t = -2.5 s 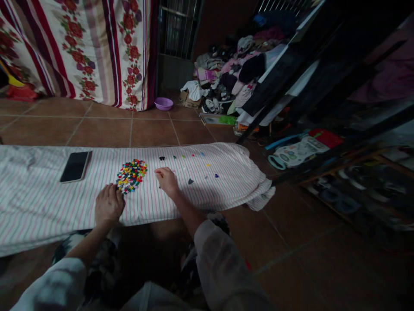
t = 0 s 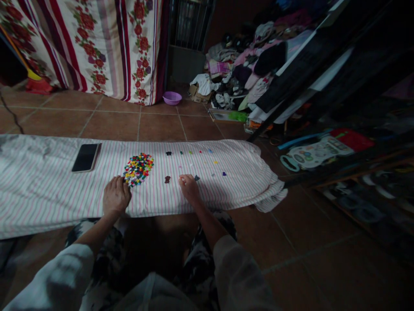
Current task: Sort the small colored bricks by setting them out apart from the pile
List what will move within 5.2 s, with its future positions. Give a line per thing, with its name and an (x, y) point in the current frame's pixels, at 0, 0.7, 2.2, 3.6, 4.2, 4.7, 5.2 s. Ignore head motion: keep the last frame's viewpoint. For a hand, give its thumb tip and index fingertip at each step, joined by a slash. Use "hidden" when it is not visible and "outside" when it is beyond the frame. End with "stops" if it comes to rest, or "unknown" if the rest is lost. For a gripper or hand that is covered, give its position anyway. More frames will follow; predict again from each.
small pink brick: hidden hidden hidden (168, 163) (178, 165) (172, 164) (172, 164)
right hand: (181, 181)/(178, 178) (182, 180)/(179, 177) (148, 183)/(143, 181) (171, 167)/(166, 164) (179, 168)/(177, 166) (174, 168)/(170, 165) (172, 167)/(170, 166)

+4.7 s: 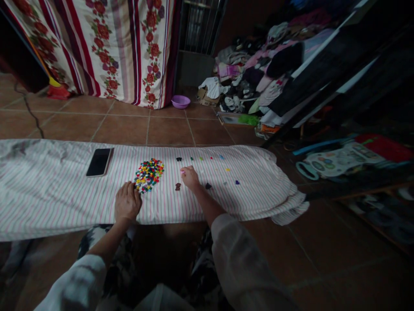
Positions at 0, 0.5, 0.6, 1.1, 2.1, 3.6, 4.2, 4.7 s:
small white brick: hidden hidden hidden hidden hidden (171, 171) (203, 170) (200, 171)
right hand: (184, 174)/(180, 171) (183, 173)/(180, 172) (183, 173)/(180, 172) (175, 179)/(170, 175) (147, 184)/(144, 183) (174, 173)/(170, 171) (207, 172)/(202, 170) (203, 174)/(198, 173)

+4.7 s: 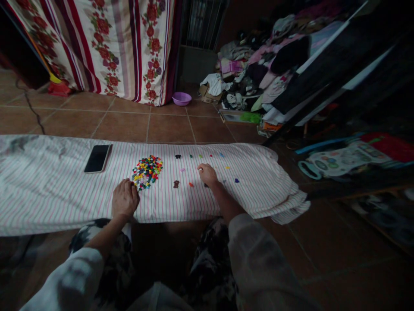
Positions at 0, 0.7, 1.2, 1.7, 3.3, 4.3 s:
small gray brick: hidden hidden hidden hidden (141, 179) (171, 182)
right hand: (202, 171)/(198, 170) (205, 171)/(201, 169) (205, 172)/(201, 168) (174, 172)/(169, 170) (144, 180)/(141, 178) (172, 186)/(170, 183)

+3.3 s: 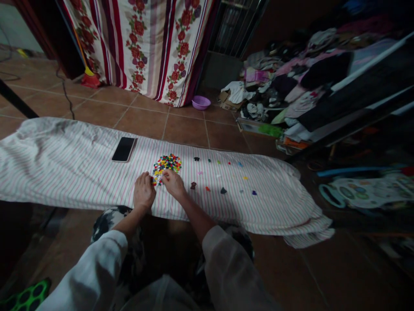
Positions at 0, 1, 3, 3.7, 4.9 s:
small gray brick: (162, 175) (189, 183) (239, 189) stops
right hand: (164, 176)/(161, 175) (190, 187)/(188, 184) (243, 196)/(238, 188) (173, 190)/(168, 187) (158, 178)/(154, 176)

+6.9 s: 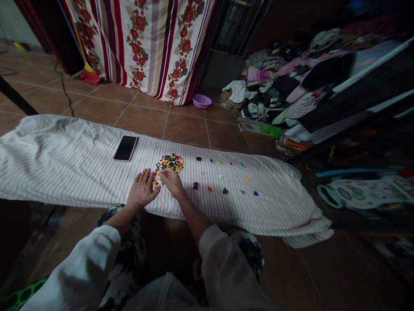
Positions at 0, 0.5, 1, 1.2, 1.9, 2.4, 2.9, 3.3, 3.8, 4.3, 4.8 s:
small gray brick: (160, 174) (184, 174) (247, 193) (248, 196) (245, 194) stops
right hand: (160, 174)/(162, 173) (183, 177)/(185, 177) (247, 193)/(245, 192) (251, 200)/(246, 197) (246, 198)/(243, 190) (242, 193)/(240, 190) (241, 191)/(240, 188) (244, 188)/(244, 182) (160, 200)/(154, 200) (160, 190)/(153, 184) (162, 179)/(158, 176)

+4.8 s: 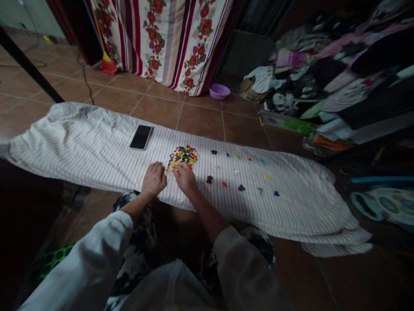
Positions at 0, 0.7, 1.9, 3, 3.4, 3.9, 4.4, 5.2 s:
small gray brick: hidden hidden (185, 167) (271, 199) (265, 193) (261, 191) stops
right hand: (175, 171)/(172, 168) (172, 168)/(167, 168) (182, 168)/(181, 165) (270, 200)/(266, 196) (267, 199)/(261, 191) (259, 194)/(258, 188) (267, 190)/(265, 185) (172, 176)/(169, 172)

